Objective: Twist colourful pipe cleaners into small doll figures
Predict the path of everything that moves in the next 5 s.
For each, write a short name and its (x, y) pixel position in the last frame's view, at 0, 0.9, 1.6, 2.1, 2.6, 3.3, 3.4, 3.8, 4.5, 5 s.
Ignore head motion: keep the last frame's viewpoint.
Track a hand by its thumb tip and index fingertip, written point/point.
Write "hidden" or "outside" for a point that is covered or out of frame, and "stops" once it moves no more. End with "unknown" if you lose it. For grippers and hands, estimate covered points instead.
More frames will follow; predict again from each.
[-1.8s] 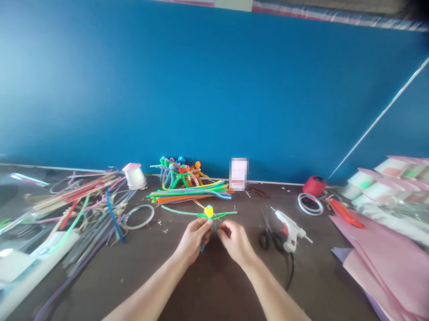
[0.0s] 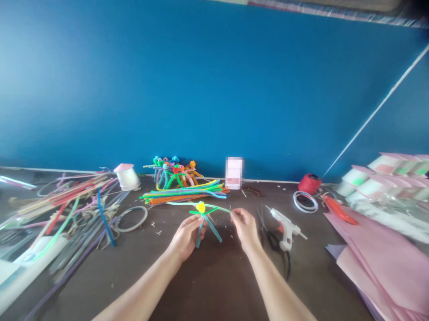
pipe cleaner doll with yellow head: (204, 218) (209, 223) (217, 237) (217, 249) (215, 247) (215, 239) (215, 239) (216, 239) (217, 243) (217, 243)
long pale green pipe cleaner: (197, 204) (264, 249) (272, 258) (278, 263) (285, 268) (276, 268) (276, 268) (274, 267) (275, 270) (273, 266)
left hand: (204, 219)/(205, 219) (210, 228)/(211, 221) (209, 231)/(212, 212) (215, 253)/(216, 253) (214, 248)/(213, 249) (215, 240)/(213, 242) (214, 240)/(213, 242) (216, 241)/(214, 243) (216, 247)/(217, 242) (217, 246)/(216, 245)
right hand: (232, 212)/(231, 215) (218, 226)/(218, 222) (223, 238)/(227, 250) (223, 249)/(226, 257) (232, 222)/(228, 230) (220, 240)/(216, 246) (220, 240)/(214, 244) (221, 238)/(221, 245) (224, 241)/(218, 243) (224, 241)/(221, 250)

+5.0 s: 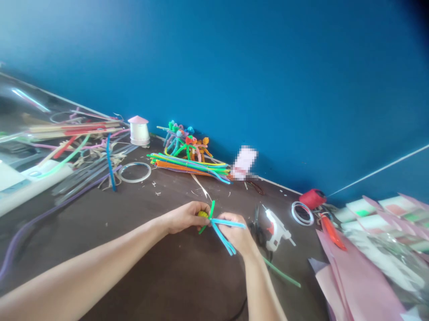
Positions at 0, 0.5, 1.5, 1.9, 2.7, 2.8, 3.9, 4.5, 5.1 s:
pipe cleaner doll with yellow head: (212, 221) (212, 220) (212, 218) (212, 219) (210, 208) (208, 202) (210, 218) (209, 215) (208, 213)
long pale green pipe cleaner: (265, 259) (252, 253) (244, 263) (243, 261) (243, 252) (239, 245) (236, 255) (233, 255) (229, 258)
white hot glue gun: (278, 229) (278, 229) (243, 221) (240, 222) (278, 224) stops
left hand: (213, 224)/(211, 222) (212, 222)/(210, 222) (213, 221)/(211, 221) (213, 222)/(211, 221) (209, 208)/(206, 209) (207, 203)/(205, 203) (211, 219)/(209, 219) (208, 216)/(210, 215) (207, 214)/(207, 215)
right hand: (219, 222)/(214, 228) (253, 208)/(251, 211) (251, 237)/(251, 221) (249, 237)/(247, 222) (283, 228)/(289, 227) (286, 228)/(286, 225) (212, 219)/(214, 223) (214, 215)/(212, 222) (210, 216)/(210, 219)

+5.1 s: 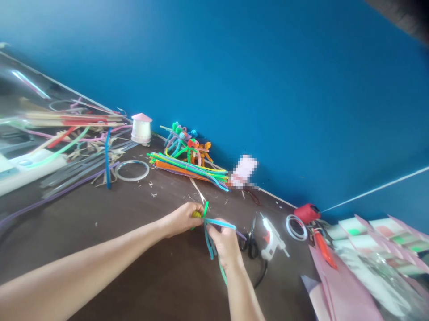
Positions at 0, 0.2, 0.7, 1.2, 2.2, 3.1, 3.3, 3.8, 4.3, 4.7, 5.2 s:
pipe cleaner doll with yellow head: (205, 220) (205, 219) (204, 219) (204, 220) (209, 229) (205, 217) (204, 215) (204, 217) (207, 232) (207, 222) (208, 220)
long pale green pipe cleaner: (223, 271) (223, 272) (251, 302) (250, 292) (232, 279) hidden hidden (220, 274) (237, 273) (256, 284) (247, 266)
left hand: (204, 221)/(203, 222) (203, 219)/(203, 219) (198, 219)/(201, 218) (201, 222)/(203, 222) (206, 231)/(206, 231) (206, 217)/(204, 218) (202, 215)/(201, 217) (199, 218)/(202, 217) (206, 234)/(202, 231) (209, 224)/(203, 221) (208, 223)/(203, 222)
right hand: (207, 224)/(206, 227) (206, 223)/(202, 223) (210, 231)/(204, 229) (211, 223)/(206, 226) (212, 228)/(214, 231) (208, 223)/(205, 224) (206, 226)/(203, 226) (217, 224)/(212, 226) (212, 232)/(211, 240) (213, 224)/(208, 217) (212, 222)/(206, 226)

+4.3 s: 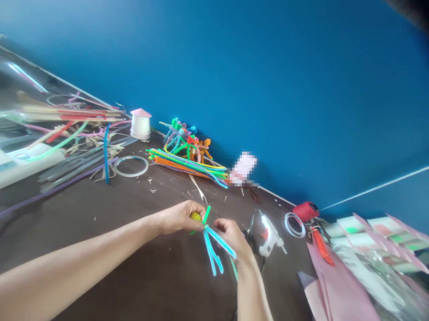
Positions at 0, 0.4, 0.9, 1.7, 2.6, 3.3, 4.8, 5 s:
pipe cleaner doll with yellow head: (206, 227) (205, 218) (206, 216) (206, 216) (203, 210) stops
long pale green pipe cleaner: (235, 268) (253, 279) (244, 261) (245, 262) (251, 284) (247, 287) (237, 248) (215, 226)
left hand: (205, 229)/(201, 227) (207, 220)/(201, 217) (207, 219)/(202, 218) (206, 218)/(205, 220) (206, 209)/(200, 210) (204, 210)/(201, 213) (202, 208)/(198, 209) (203, 208)/(198, 209)
right hand: (210, 228)/(209, 235) (211, 220)/(206, 213) (211, 218)/(205, 222) (210, 217)/(208, 223) (206, 225)/(204, 227) (209, 224)/(205, 218) unknown

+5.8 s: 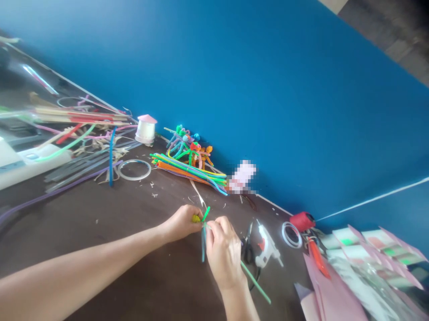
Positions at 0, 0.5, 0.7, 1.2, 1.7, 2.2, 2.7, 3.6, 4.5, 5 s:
pipe cleaner doll with yellow head: (203, 222) (206, 236) (206, 227) (205, 221) (207, 236) (205, 220) (205, 240) (205, 223) (205, 233) (207, 227)
long pale green pipe cleaner: (245, 267) (255, 276) (259, 280) (245, 267) (266, 284) (245, 269) (245, 269) (246, 270) (222, 234) hidden
left hand: (201, 225)/(201, 227) (208, 238)/(204, 240) (208, 228)/(204, 229) (201, 222)/(201, 225) (206, 237)/(205, 240) (201, 221)/(200, 224) (201, 238)/(203, 242) (206, 224)/(207, 225) (207, 236)/(203, 238) (210, 226)/(206, 229)
right hand: (213, 228)/(208, 230) (215, 233)/(211, 235) (212, 232)/(208, 237) (212, 233)/(207, 233) (214, 233)/(210, 239) (212, 233)/(206, 233) (214, 234)/(209, 235) (212, 232)/(207, 232) (215, 231)/(212, 231) (209, 233)/(209, 243)

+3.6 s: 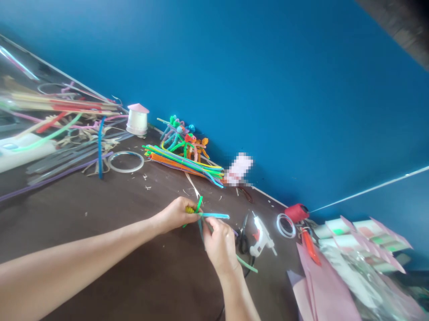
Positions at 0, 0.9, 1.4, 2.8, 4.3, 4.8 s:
pipe cleaner doll with yellow head: (200, 215) (199, 224) (201, 219) (197, 213) (200, 226) (206, 232)
long pale green pipe cleaner: (239, 259) (216, 225) hidden (206, 266) (224, 204) (225, 199)
left hand: (201, 215)/(201, 217) (201, 227)/(198, 229) (204, 218)/(200, 221) (202, 211)/(195, 213) (201, 227)/(198, 230) (212, 236)/(206, 239)
right hand: (207, 223)/(201, 224) (210, 222)/(206, 222) (203, 225)/(203, 234) (205, 231)/(202, 227) (208, 228)/(206, 234) (212, 233)/(212, 226)

